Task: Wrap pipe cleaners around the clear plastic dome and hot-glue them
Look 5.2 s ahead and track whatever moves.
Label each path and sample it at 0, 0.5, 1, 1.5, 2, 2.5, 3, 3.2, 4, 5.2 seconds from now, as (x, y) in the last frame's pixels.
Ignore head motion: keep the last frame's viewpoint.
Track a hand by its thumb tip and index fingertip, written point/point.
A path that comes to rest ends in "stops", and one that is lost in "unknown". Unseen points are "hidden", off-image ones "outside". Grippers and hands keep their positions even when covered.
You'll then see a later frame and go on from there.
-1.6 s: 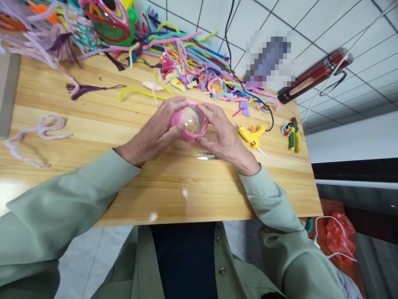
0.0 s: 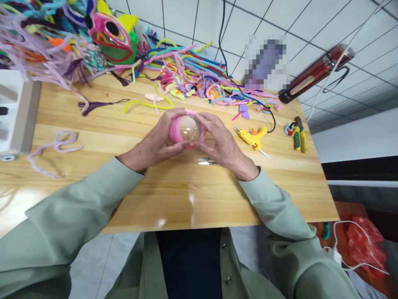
left hand: (191, 149)/(189, 112) (188, 146)/(190, 114) (190, 150)/(191, 116) (190, 150)/(192, 117) (181, 131)/(193, 115) (183, 136)/(193, 115) (187, 145)/(194, 114) (185, 141)/(194, 115) (183, 136)/(194, 115) (184, 135)/(194, 116)

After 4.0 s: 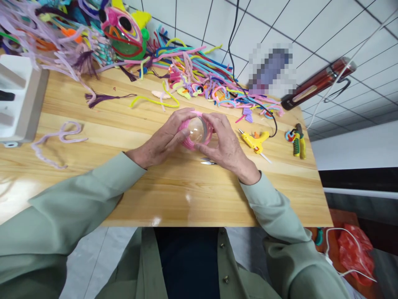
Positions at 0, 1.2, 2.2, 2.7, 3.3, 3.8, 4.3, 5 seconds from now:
clear plastic dome wrapped in pink and blue pipe cleaners: (195, 130) (195, 131) (194, 133) (195, 133) (196, 135) (196, 136) (194, 136) (196, 138)
left hand: (189, 134)/(201, 115) (190, 134)/(200, 115) (193, 138)/(201, 117) (192, 139)/(201, 117) (200, 151)/(198, 114) (196, 145)/(198, 117) (197, 141)/(192, 114) (204, 156)/(197, 119)
right hand: (190, 147)/(195, 115) (190, 146)/(193, 115) (203, 132)/(207, 135) (212, 128)/(220, 146) (195, 150)/(208, 136) (196, 149)/(211, 128) (193, 153)/(210, 123) (210, 141)/(205, 126)

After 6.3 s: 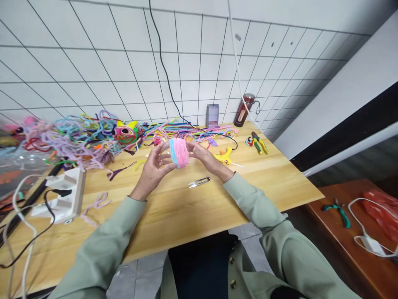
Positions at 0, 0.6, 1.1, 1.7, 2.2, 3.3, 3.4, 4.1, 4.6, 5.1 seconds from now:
clear plastic dome wrapped in pink and blue pipe cleaners: (177, 153) (178, 139) (175, 142) (176, 143) (178, 145) (182, 148) (182, 148) (173, 143) (176, 145) (178, 142)
left hand: (176, 165)/(165, 143) (177, 150)/(167, 128) (182, 151)/(168, 130) (187, 157)/(168, 131) (186, 157)/(171, 132) (192, 161)/(177, 138) (191, 161)/(177, 138) (187, 156)/(161, 132) (185, 162)/(169, 128) (182, 158)/(172, 131)
right hand: (191, 150)/(180, 145) (185, 138)/(182, 129) (181, 146)/(179, 132) (181, 149)/(178, 131) (181, 148)/(178, 131) (181, 146)/(178, 135) (181, 147)/(178, 136) (182, 147)/(183, 132) (181, 153)/(180, 134) (190, 139)/(188, 129)

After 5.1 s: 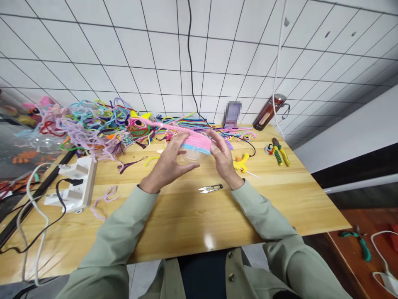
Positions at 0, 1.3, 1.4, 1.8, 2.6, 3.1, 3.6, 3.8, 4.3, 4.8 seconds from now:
clear plastic dome wrapped in pink and blue pipe cleaners: (195, 145) (190, 151) (190, 152) (190, 153) (196, 154) (197, 154) (194, 155) (196, 157) (198, 169) (196, 173)
right hand: (210, 145)/(207, 131) (193, 168)/(200, 143) (193, 169)/(201, 144) (191, 171)/(197, 145) (204, 173)/(217, 136) (203, 172)/(213, 137) (200, 173)/(210, 135) (217, 158)/(208, 137) (207, 171)/(202, 153) (197, 180)/(199, 155)

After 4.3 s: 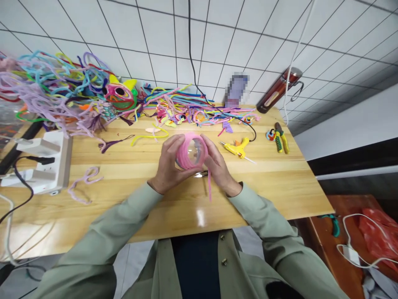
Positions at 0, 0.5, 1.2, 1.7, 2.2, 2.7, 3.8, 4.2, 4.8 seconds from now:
clear plastic dome wrapped in pink and blue pipe cleaners: (192, 152) (190, 156) (184, 160) (181, 162) (182, 164) (182, 172) (179, 162) (177, 163) (178, 166)
left hand: (203, 172)/(185, 139) (199, 171)/(188, 146) (187, 172)/(178, 139) (186, 179)/(179, 145) (189, 180)/(181, 149) (180, 165)/(177, 155) (166, 153)/(173, 149) (156, 147)/(162, 155) (176, 160)/(177, 149)
right hand: (203, 156)/(197, 134) (190, 166)/(194, 136) (184, 178)/(184, 142) (184, 180)/(183, 147) (193, 159)/(189, 154) (190, 160)/(189, 162) (181, 173)/(179, 151) (181, 175)/(178, 152) (188, 163)/(182, 157)

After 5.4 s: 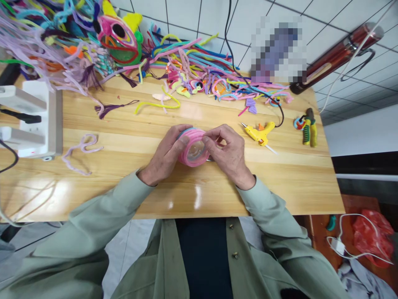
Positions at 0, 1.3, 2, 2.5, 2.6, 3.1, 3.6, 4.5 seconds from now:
clear plastic dome wrapped in pink and blue pipe cleaners: (193, 147) (189, 145) (187, 143) (187, 140) (187, 140) (187, 141) (186, 140) (184, 144)
left hand: (189, 136)/(192, 128) (192, 138)/(179, 129) (187, 137)/(183, 126) (186, 134)/(179, 123) (186, 133)/(177, 123) (189, 134)/(178, 124) (189, 135)/(188, 124) (190, 135)/(188, 131)
right hand: (204, 137)/(202, 140) (202, 135)/(197, 136) (202, 141)/(196, 131) (198, 144)/(190, 132) (197, 145)/(190, 131) (194, 149)/(189, 133) (190, 151)/(188, 134) (188, 158)/(192, 128)

